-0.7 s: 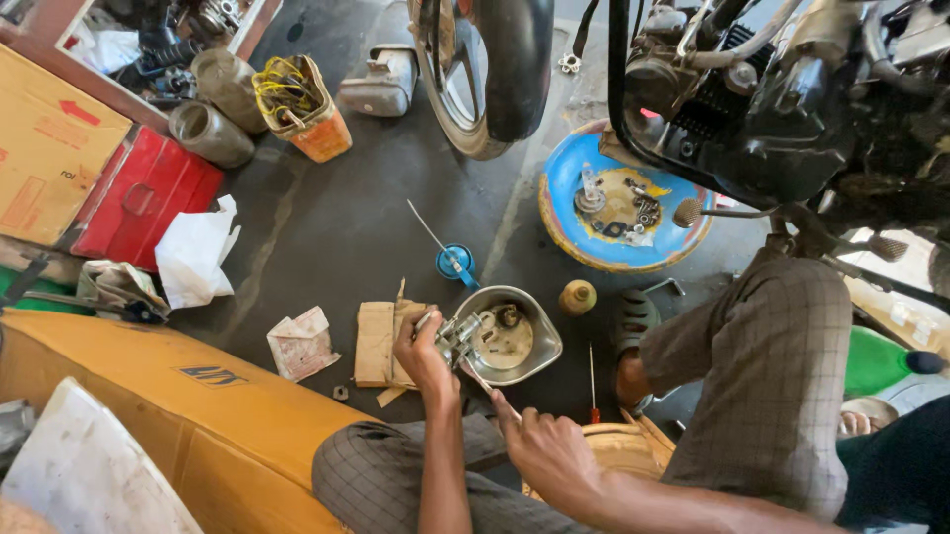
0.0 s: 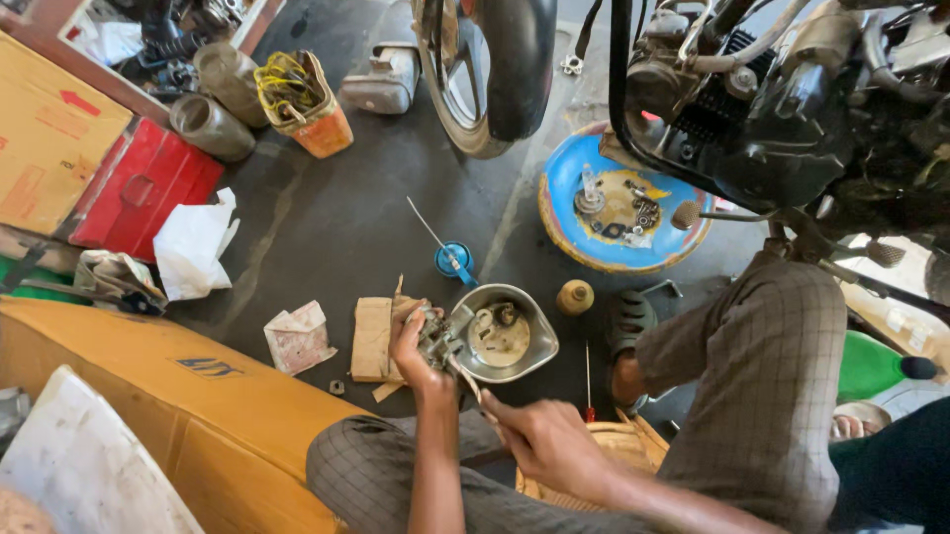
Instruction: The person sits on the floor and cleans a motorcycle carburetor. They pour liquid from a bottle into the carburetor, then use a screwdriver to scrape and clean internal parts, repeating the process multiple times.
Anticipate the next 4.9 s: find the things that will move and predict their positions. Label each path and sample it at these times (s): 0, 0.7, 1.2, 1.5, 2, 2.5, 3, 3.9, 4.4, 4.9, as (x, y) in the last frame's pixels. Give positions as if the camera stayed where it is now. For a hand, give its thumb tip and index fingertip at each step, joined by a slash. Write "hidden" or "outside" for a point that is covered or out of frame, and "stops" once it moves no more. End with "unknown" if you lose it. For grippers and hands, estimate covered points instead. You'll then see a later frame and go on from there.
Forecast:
metal carburetor body: (439, 335) (427, 333) (474, 299) (482, 299) (472, 305) (443, 323) (451, 318) (432, 319) stops
thin toothbrush-like cleaning tool: (475, 389) (482, 388) (524, 356) (526, 364) (513, 356) (473, 370) (479, 369) (471, 391) (463, 387) (474, 364)
left hand: (420, 319)/(425, 307) (388, 327)/(407, 301) (413, 330)/(437, 274) (448, 314)/(462, 284) (441, 294)/(458, 282) (418, 309)/(441, 297) (433, 302)/(432, 302) (401, 309)/(434, 296) (393, 311)/(423, 299) (396, 311)/(422, 297)
right hand: (498, 433)/(480, 400) (499, 389)/(476, 385) (542, 375)/(522, 338) (536, 395)/(517, 341) (543, 385)/(509, 336) (497, 420)/(482, 373) (493, 424)/(490, 374) (482, 412)/(466, 380) (475, 409)/(458, 378) (498, 415)/(480, 356)

